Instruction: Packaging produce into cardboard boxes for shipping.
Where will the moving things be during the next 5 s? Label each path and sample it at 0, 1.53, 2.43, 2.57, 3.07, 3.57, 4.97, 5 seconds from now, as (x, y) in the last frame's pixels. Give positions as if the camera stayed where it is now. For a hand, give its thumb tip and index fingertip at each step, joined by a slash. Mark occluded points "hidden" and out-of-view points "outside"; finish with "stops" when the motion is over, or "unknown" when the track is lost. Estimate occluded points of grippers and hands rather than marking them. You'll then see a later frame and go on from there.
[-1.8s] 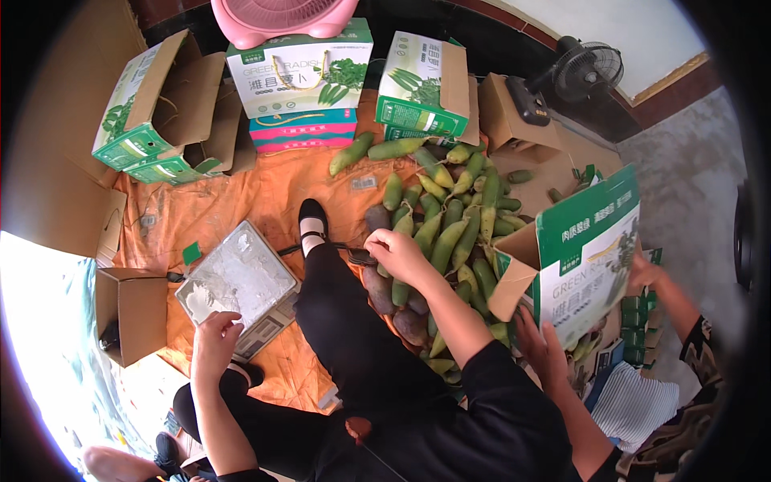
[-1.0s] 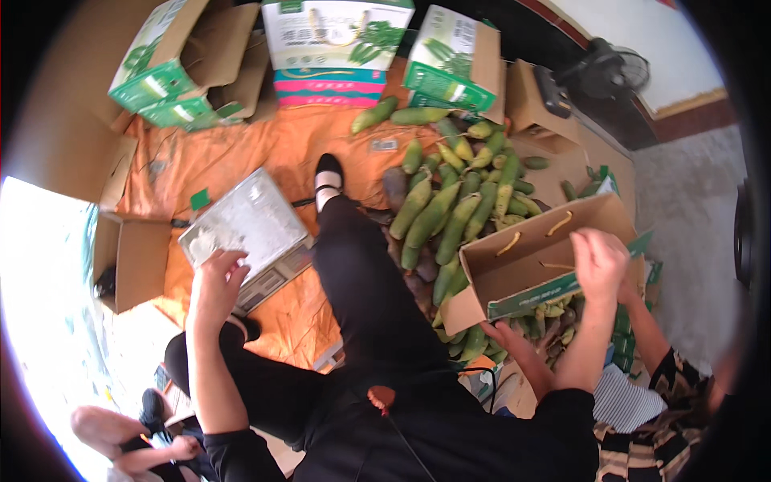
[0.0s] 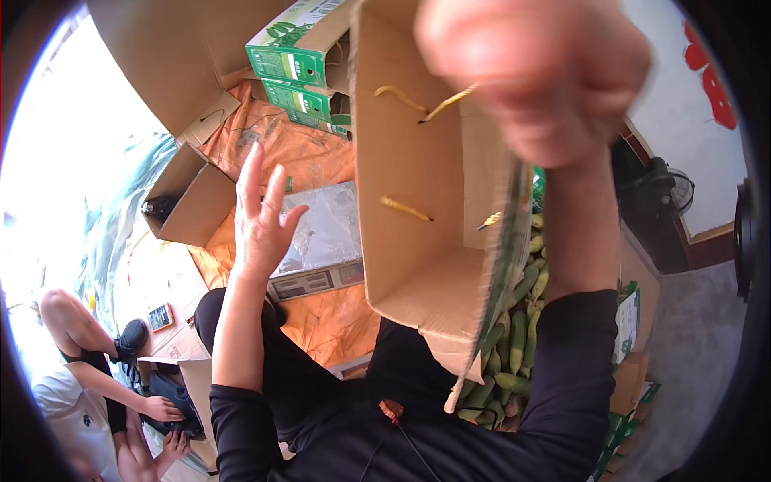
green and white cardboard box with yellow handles: (440, 205) (302, 206) (300, 205) (302, 202) stops
long dark green radish: hidden hidden hidden hidden (458, 152) (292, 198) (329, 219) (329, 219)
left hand: (301, 206)/(286, 163) (297, 252)/(302, 230) (307, 253)/(306, 252) (313, 250)/(310, 247) (321, 247)/(316, 240) (328, 240)/(321, 236) (310, 247)/(310, 247) (307, 246)/(307, 248)
right hand: (411, 85)/(424, 53) (481, 293)/(479, 297) (494, 273)/(489, 276) (491, 265)/(485, 267) (467, 178)/(466, 155) (336, 203)/(323, 179) (479, 308)/(478, 303) (437, 328)/(439, 323)

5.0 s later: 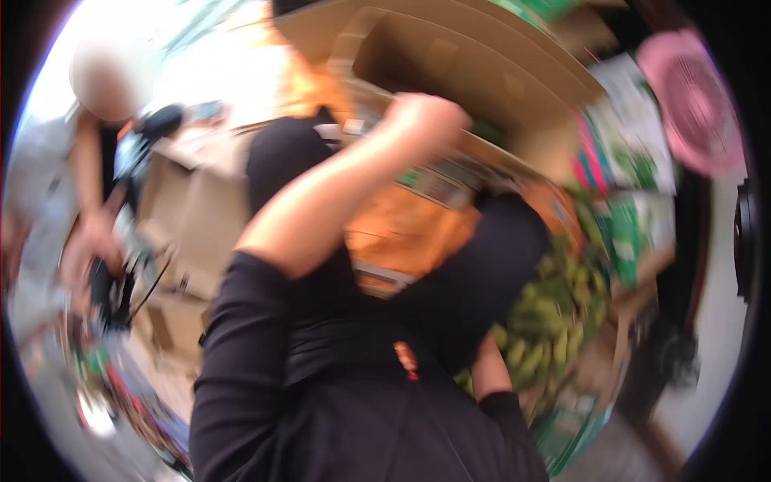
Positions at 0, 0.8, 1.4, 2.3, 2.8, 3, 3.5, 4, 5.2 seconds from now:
green radish with pale tip: hidden hidden (514, 358) (549, 107) (441, 104) stops
left hand: (439, 140)/(437, 142) (413, 131)/(418, 125) (411, 145)/(422, 143) (426, 143)/(435, 142) (418, 130)/(425, 131) (426, 134)/(432, 129) (417, 130)/(425, 129) stops
right hand: (474, 298)/(478, 294) (507, 312)/(518, 303) (505, 364)/(524, 354) (571, 112)/(583, 103) (581, 139)/(583, 128) (591, 243)/(595, 240) (489, 311)/(491, 315) (499, 301)/(498, 305) (569, 195)/(578, 184)

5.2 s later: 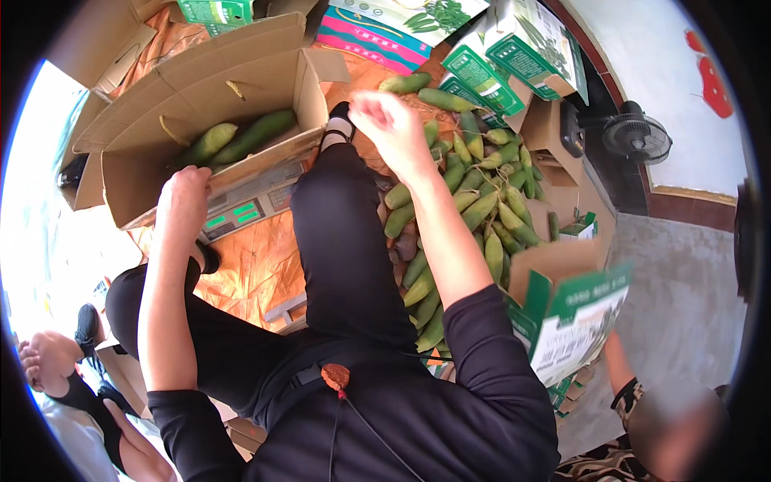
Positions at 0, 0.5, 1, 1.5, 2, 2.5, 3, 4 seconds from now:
green radish with thin root: hidden hidden (441, 214) (443, 214) (436, 211) (431, 216) (413, 131) (236, 158)
slender green radish: hidden hidden hidden (450, 171) (440, 123) stops
right hand: (351, 116)/(354, 99) (380, 220)/(381, 213) (421, 222)/(427, 211) (406, 229)/(412, 211) (450, 234)/(465, 213) (446, 237)/(456, 217) (449, 160)/(445, 139) (433, 229)/(437, 210)

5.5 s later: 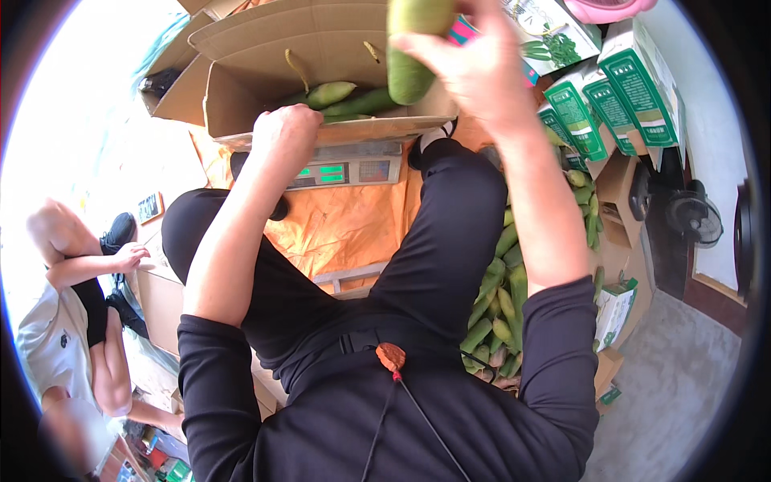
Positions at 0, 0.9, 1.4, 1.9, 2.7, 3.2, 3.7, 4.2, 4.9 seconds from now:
yellowish green radish: (416, 42) (357, 100) stops
smooth bright green radish: hidden hidden hidden (509, 202) (380, 82) stops
long green radish: hidden (533, 238) (533, 238) (533, 238) (533, 238) (533, 238) (529, 239) (515, 237) (369, 70)
right hand: (397, 40)/outside (474, 261)/(484, 239) (475, 254)/(473, 246) (504, 225)/(521, 205) (442, 67)/(466, 31) (494, 251)/(501, 245) (514, 247)/(523, 250) (511, 232)/(519, 235) (423, 97)/(421, 55)

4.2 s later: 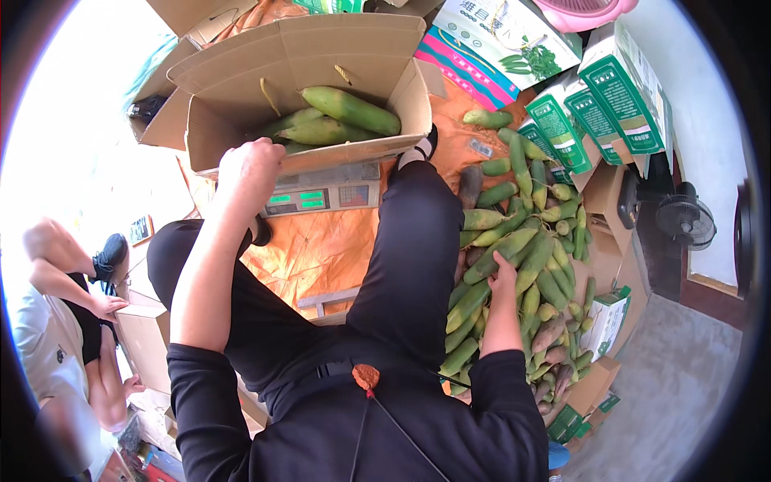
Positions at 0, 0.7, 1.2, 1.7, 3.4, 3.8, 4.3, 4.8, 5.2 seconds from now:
long green radish: (500, 255) (338, 99) (289, 138) stops
plump green radish with root: (482, 219) (482, 219) (482, 219) (482, 219) (477, 215) (477, 220) (539, 138) (316, 98) (327, 121)
left hand: (275, 167)/(273, 163) (275, 168)/(273, 164) (277, 166)/(274, 158) (279, 167)/(280, 150) (275, 183)/(276, 162) (277, 176)/(278, 162) (274, 170)/(277, 165) stops
right hand: (496, 250)/(504, 253) (390, 125)/(386, 83) (478, 140)/(485, 124) (435, 283)/(440, 278) (482, 212)/(491, 214) (468, 221)/(486, 216) (558, 155)/(592, 136) (326, 103)/(311, 72) (393, 75)/(409, 47)

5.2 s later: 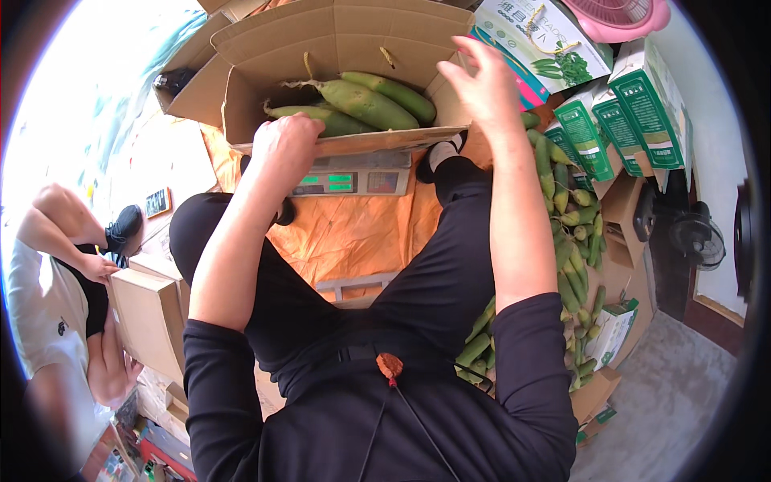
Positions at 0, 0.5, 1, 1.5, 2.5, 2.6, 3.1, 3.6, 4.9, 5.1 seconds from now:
left hand: (313, 146)/(312, 136) (316, 146)/(314, 136) (315, 149)/(315, 135) (316, 149)/(318, 132) (324, 146)/(324, 132) (324, 143)/(323, 134) (326, 136)/(318, 134) (290, 124)/(290, 124) (314, 141)/(308, 119) (313, 141)/(307, 119)
right hand: (439, 65)/(455, 41) (468, 82)/(481, 70) (457, 87)/(471, 78) (449, 94)/(461, 82) (438, 97)/(448, 93) (436, 99)/(445, 93) (445, 107)/(451, 94) (441, 105)/(451, 97) (446, 101)/(451, 93) (446, 101)/(451, 94)

